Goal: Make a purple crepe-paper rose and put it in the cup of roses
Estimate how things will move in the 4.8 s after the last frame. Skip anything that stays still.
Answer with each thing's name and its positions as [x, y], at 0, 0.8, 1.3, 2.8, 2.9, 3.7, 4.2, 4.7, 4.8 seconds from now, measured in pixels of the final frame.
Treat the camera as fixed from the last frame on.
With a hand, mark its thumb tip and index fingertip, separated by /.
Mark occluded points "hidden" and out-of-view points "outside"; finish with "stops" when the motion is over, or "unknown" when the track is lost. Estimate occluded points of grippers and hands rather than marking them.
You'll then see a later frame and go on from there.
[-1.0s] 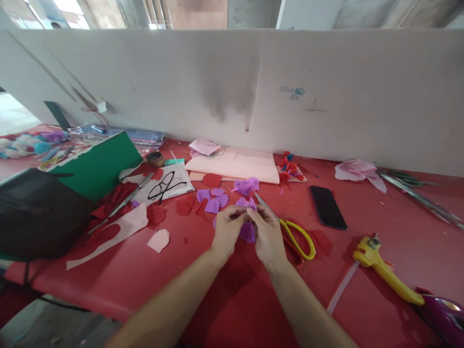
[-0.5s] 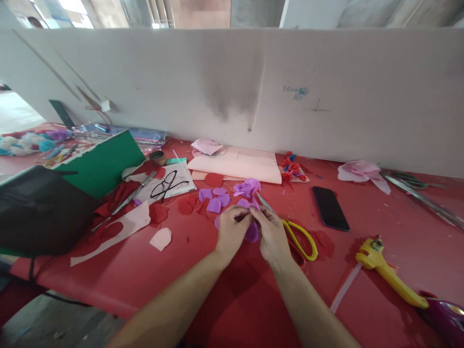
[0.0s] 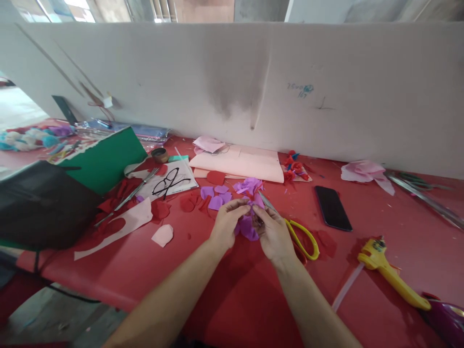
purple crepe-paper rose: [249, 189] [247, 191] [249, 191] [246, 189] [246, 189] [245, 191] [241, 190] [236, 188] [237, 189]
right hand: [254, 207]/[255, 207] [252, 209]/[254, 209] [252, 210]/[255, 211] [254, 208]/[253, 206] [254, 208]/[253, 205] [252, 210]/[252, 207] [249, 211]/[249, 212] [277, 234]/[268, 227] [324, 247]/[313, 236]

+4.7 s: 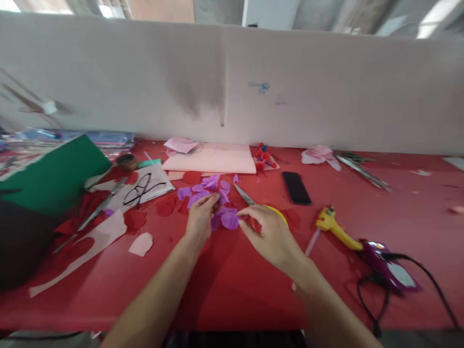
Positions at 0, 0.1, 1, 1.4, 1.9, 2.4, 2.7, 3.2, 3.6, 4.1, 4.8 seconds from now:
purple crepe-paper rose: [210, 185] [212, 185] [225, 192] [228, 194] stops
yellow hot glue gun: [329, 221] [329, 221] [317, 227] [267, 231] [266, 230] [264, 229] [262, 232] [263, 232] [271, 227] [269, 222] [265, 227]
left hand: [221, 195]/[219, 198] [222, 197]/[219, 198] [230, 204]/[228, 207] [234, 208]/[232, 211] stops
right hand: [249, 219]/[242, 214] [288, 222]/[280, 214] [298, 238]/[295, 236] [263, 243]/[265, 246] [260, 239]/[262, 241] [259, 239]/[259, 239] [256, 241]/[257, 239] [258, 242]/[259, 240] [265, 239]/[272, 249] [264, 231]/[269, 241] [262, 237]/[265, 244]

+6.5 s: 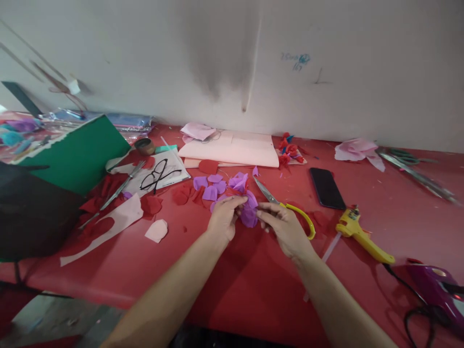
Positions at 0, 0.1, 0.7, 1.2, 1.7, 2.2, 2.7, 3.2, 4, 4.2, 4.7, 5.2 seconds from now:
right hand: [256, 212]/[254, 206] [257, 212]/[254, 205] [259, 212]/[258, 213] [261, 211]/[264, 215] [256, 217]/[257, 207] [254, 213]/[255, 208] [254, 211]/[252, 209] [255, 212]/[253, 209] [252, 217]/[253, 205] [254, 215]/[253, 209] [256, 213]/[253, 210] [252, 215]/[254, 205]

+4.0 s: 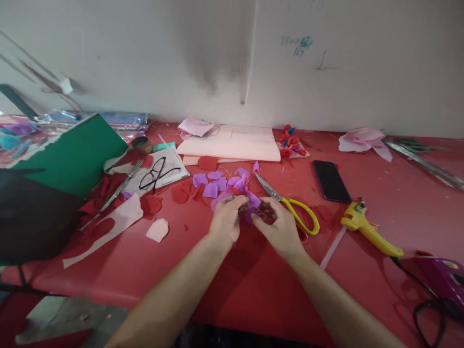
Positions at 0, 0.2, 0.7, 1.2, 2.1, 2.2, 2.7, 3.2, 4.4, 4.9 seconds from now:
left hand: [248, 199]/[247, 201] [250, 200]/[248, 202] [251, 200]/[249, 201] [251, 200]/[250, 202] [261, 200]/[256, 201] [263, 201]/[258, 200] [259, 198]/[254, 200] [260, 200]/[255, 203] stops
right hand: [255, 214]/[255, 202] [256, 211]/[255, 205] [259, 210]/[255, 206] [254, 212]/[256, 201] [261, 205]/[260, 204] [261, 205]/[260, 204] [260, 207]/[260, 201] [261, 209]/[260, 204] stops

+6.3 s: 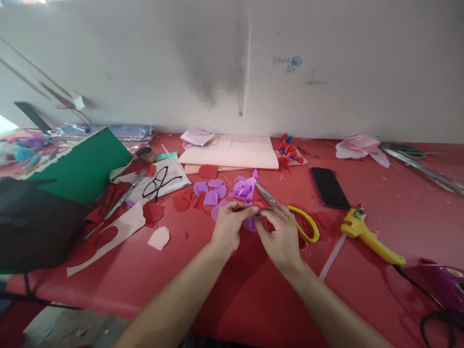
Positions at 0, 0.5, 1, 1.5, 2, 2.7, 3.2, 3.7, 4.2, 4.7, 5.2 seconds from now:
purple crepe-paper rose: [245, 189] [250, 190] [250, 188] [245, 188] [248, 188] [249, 189] [252, 192] [253, 187] [249, 186] [217, 176] [221, 176]
left hand: [259, 208]/[252, 208] [262, 210]/[258, 210] [260, 207]/[256, 210] [258, 207]/[249, 208] [258, 208]/[256, 210] [259, 208]/[255, 212] [258, 209]/[254, 210] [257, 205]/[255, 209] [258, 207]/[252, 209] [235, 190]/[231, 192] [237, 193]/[232, 195]
right hand: [257, 216]/[255, 216] [259, 217]/[253, 215] [258, 216]/[255, 215] [254, 218]/[255, 217] [258, 216]/[256, 215] [258, 214]/[254, 216] [258, 215]/[255, 216] [259, 213]/[256, 214] [263, 211]/[256, 212] [272, 206]/[268, 206] [245, 213]/[247, 225]

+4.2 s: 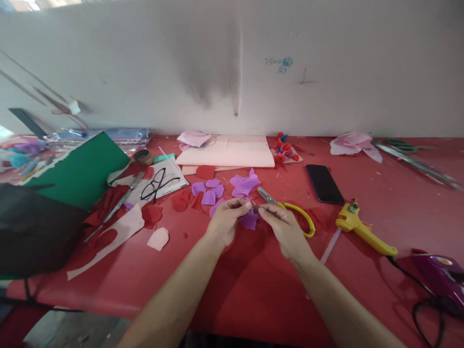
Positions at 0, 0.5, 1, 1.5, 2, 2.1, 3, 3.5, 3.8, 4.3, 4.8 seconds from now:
purple crepe-paper rose: [245, 185] [214, 176] [217, 175] [162, 166] [141, 169] [144, 168] [153, 170] [130, 173] [142, 170] [154, 167] [171, 164]
purple crepe-paper petal: hidden [237, 181] [237, 181] [237, 181] [237, 181] [235, 182] [220, 174] [237, 181] [237, 181] [238, 169] [228, 176]
left hand: [254, 204]/[248, 206] [231, 189]/[228, 191] [233, 192]/[229, 193] [185, 173]/[182, 176] [166, 172]/[165, 174] [168, 173]/[166, 175] [173, 174]/[171, 176] [154, 174]/[155, 177] [164, 173]/[164, 176] [175, 173]/[175, 175] [191, 176]/[188, 177]
right hand: [259, 209]/[253, 210] [268, 203]/[264, 203] [241, 211]/[244, 222] [278, 192]/[276, 190] [240, 183]/[240, 183] [240, 180]/[239, 181] [223, 172]/[223, 174] [238, 176]/[234, 174] [243, 179]/[242, 179] [242, 171]/[241, 167] [234, 178]/[234, 170]

